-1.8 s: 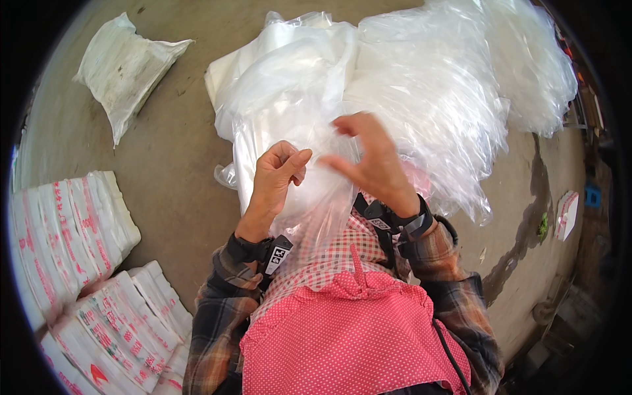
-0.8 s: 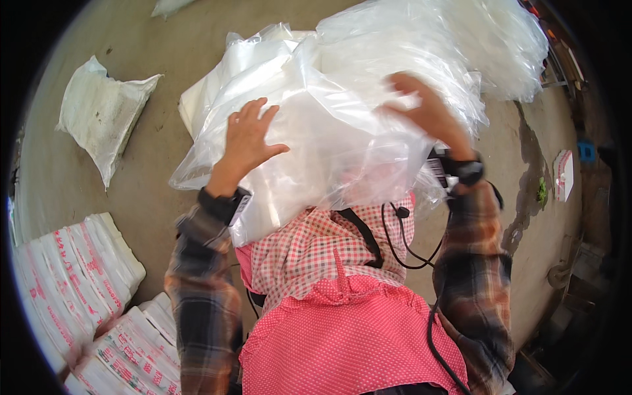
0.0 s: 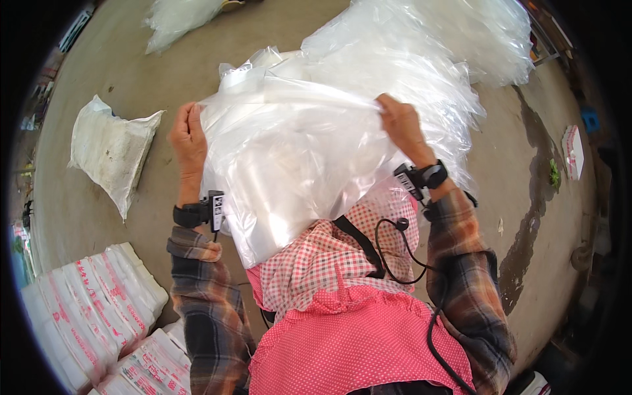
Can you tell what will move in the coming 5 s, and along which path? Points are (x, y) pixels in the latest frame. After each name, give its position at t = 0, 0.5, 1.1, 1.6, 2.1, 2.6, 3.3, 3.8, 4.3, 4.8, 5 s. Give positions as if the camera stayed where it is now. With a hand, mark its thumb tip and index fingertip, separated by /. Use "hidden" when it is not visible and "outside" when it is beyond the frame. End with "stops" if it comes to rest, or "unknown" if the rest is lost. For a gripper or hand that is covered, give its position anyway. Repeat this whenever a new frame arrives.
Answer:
clear plastic bag: (296, 143) (317, 146) (293, 143) (300, 141) (305, 160) (312, 157) (327, 138) (335, 134) (339, 143) (328, 155) (328, 161)
left hand: (197, 108)/(200, 106) (219, 125)/(212, 116) (256, 121)/(265, 131) (265, 158)/(291, 160) (269, 169)/(286, 166) (283, 164)/(296, 167) (201, 161)/(212, 162) (149, 170)/(166, 152) (348, 204)/(342, 164) (211, 151)/(217, 145) (233, 204)/(231, 183)
right hand: (375, 111)/(375, 106) (417, 126)/(423, 124) (314, 89)/(319, 80) (322, 95)/(324, 84) (340, 205)/(339, 202) (326, 210)/(326, 197) (428, 102)/(409, 87) (474, 110)/(465, 111) (423, 157)/(429, 148) (400, 173)/(399, 147) (417, 156)/(417, 152)

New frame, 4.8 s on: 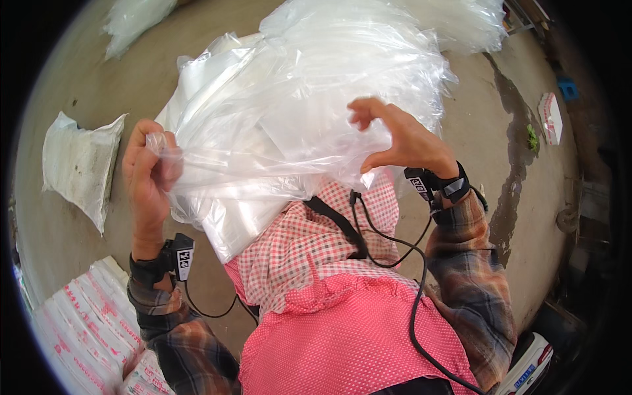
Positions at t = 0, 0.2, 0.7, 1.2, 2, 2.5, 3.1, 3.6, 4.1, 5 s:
clear plastic bag: (291, 133) (295, 140) (279, 138) (301, 119) (334, 83) (349, 82) stops
clear plastic bag: hidden hidden hidden hidden (183, 141) (217, 151) (207, 159) (198, 159) (204, 155) (199, 152)
left hand: (162, 146)/(169, 138) (196, 199)/(191, 176) (146, 177)/(156, 185) (180, 176)/(180, 169) (302, 170)/(315, 139) (193, 188)/(192, 188) (264, 240)/(263, 217) (202, 174)/(219, 171) (190, 190)/(199, 188) (198, 175)/(208, 194)
right hand: (371, 143)/(367, 116) (388, 125)/(388, 120) (370, 116)/(363, 97) (413, 71)/(420, 75) (337, 45)/(347, 31) (465, 136)/(464, 139) (245, 184)/(268, 174) (253, 192)/(268, 193) (252, 182)/(264, 173) (212, 197)/(229, 194)

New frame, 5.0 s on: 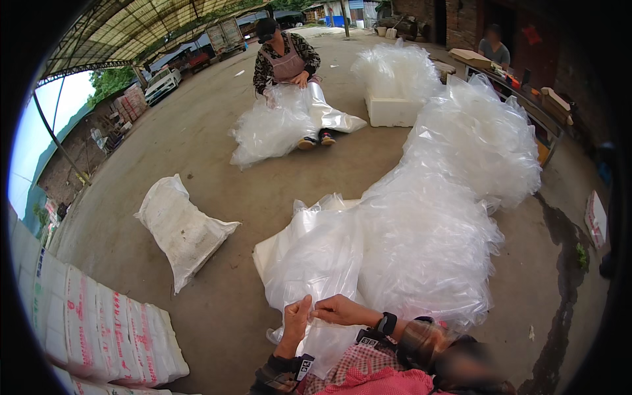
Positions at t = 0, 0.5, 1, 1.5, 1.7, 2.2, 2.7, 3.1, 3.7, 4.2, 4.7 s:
clear plastic bag: (316, 281) (354, 286) (348, 283) (354, 267) (357, 267) (345, 265) (341, 267) (338, 269) (332, 266) (335, 262) (347, 264)
left hand: (305, 296)/(307, 312) (254, 317)/(260, 329) (294, 289)/(281, 271) (291, 254)/(295, 253) (282, 271)/(278, 257) outside outside outside outside (361, 326)/(372, 300) (338, 239)/(334, 239)
right hand: (314, 314)/(324, 317) (451, 238)/(447, 251) (411, 246)/(409, 225) (408, 217)/(404, 235) (425, 231)/(421, 245) (406, 249)/(406, 258) (403, 253)/(404, 261) (401, 253)/(402, 262) (401, 255)/(400, 260) (402, 249)/(405, 235) (391, 258)/(391, 255)

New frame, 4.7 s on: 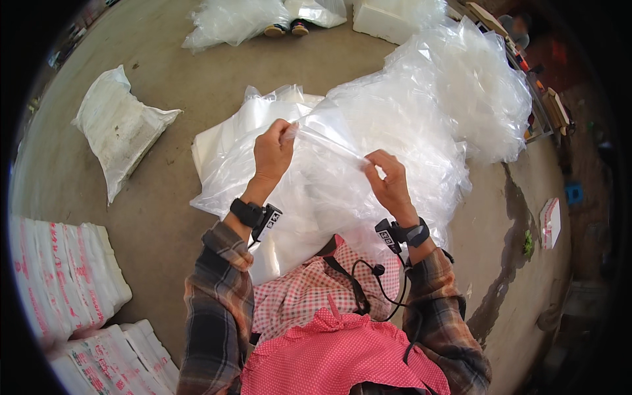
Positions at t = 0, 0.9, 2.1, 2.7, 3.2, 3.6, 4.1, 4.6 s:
clear plastic bag: (306, 168) (348, 172) (338, 184) (325, 211) (313, 230) (329, 225) (332, 196) (339, 161)
left hand: (297, 134)/(292, 134) (255, 141)/(247, 134) (282, 211)/(281, 181) (284, 251)/(289, 231) (270, 274)/(276, 236) (280, 269)/(284, 224) (180, 186)/(177, 176) (428, 262)/(440, 252)
right hand: (360, 170)/(362, 167) (444, 129)/(429, 125) (385, 215)/(391, 198) (394, 295)/(394, 274) (337, 281)/(342, 272) (390, 242)/(398, 237) (457, 185)/(461, 177) (291, 177)/(288, 147)

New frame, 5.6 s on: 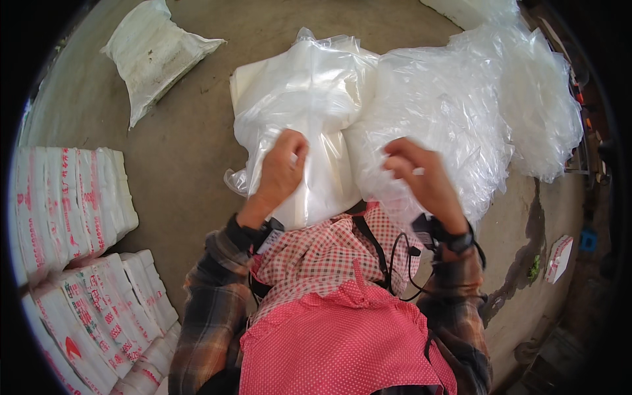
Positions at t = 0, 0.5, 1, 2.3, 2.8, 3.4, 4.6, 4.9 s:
clear plastic bag: (301, 128) (315, 151) (337, 176) (318, 177) (355, 144) (331, 135) (349, 138) (341, 136)
left hand: (303, 151)/(301, 148) (274, 160)/(274, 152) (315, 199)/(329, 197) (272, 148)/(270, 182) (234, 147)/(224, 138) (288, 92)/(287, 90) (318, 108)/(316, 82) (349, 77)/(334, 79)
right hand: (402, 163)/(400, 159) (378, 158)/(368, 168) (398, 166)/(386, 174) (337, 151)/(336, 165) (487, 151)/(486, 156) (386, 114)/(382, 112) (388, 91)/(378, 103) (371, 116)/(385, 122)

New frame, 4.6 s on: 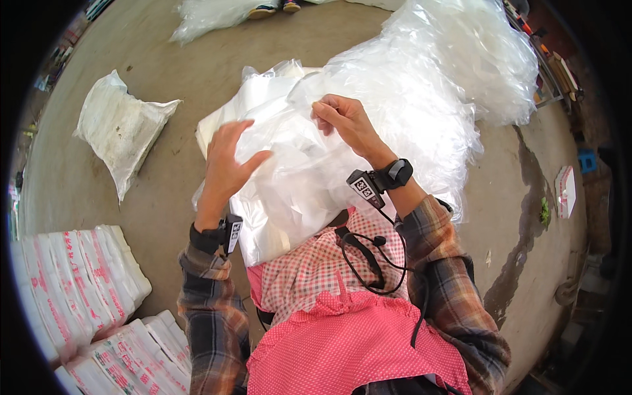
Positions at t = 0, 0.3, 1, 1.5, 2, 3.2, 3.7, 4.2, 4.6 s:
clear plastic bag: (301, 158) (296, 159) (288, 155) (281, 159) (280, 155) (292, 150) (318, 138) (314, 157) (324, 157)
left hand: (263, 142)/(253, 120) (282, 104)/(270, 111) (235, 94)/(224, 104) (250, 97)/(239, 112) (219, 108)/(214, 125) (247, 111)/(235, 102) (172, 121)/(163, 118) (258, 201)/(258, 189) (179, 190)/(178, 191)
right hand: (316, 104)/(313, 118) (315, 132)/(331, 132) (310, 136)/(318, 131) (272, 149)/(286, 137) (310, 152)/(320, 120) (344, 119)/(353, 90) (469, 118)/(476, 114) (375, 226)/(376, 209) (462, 182)/(467, 158)

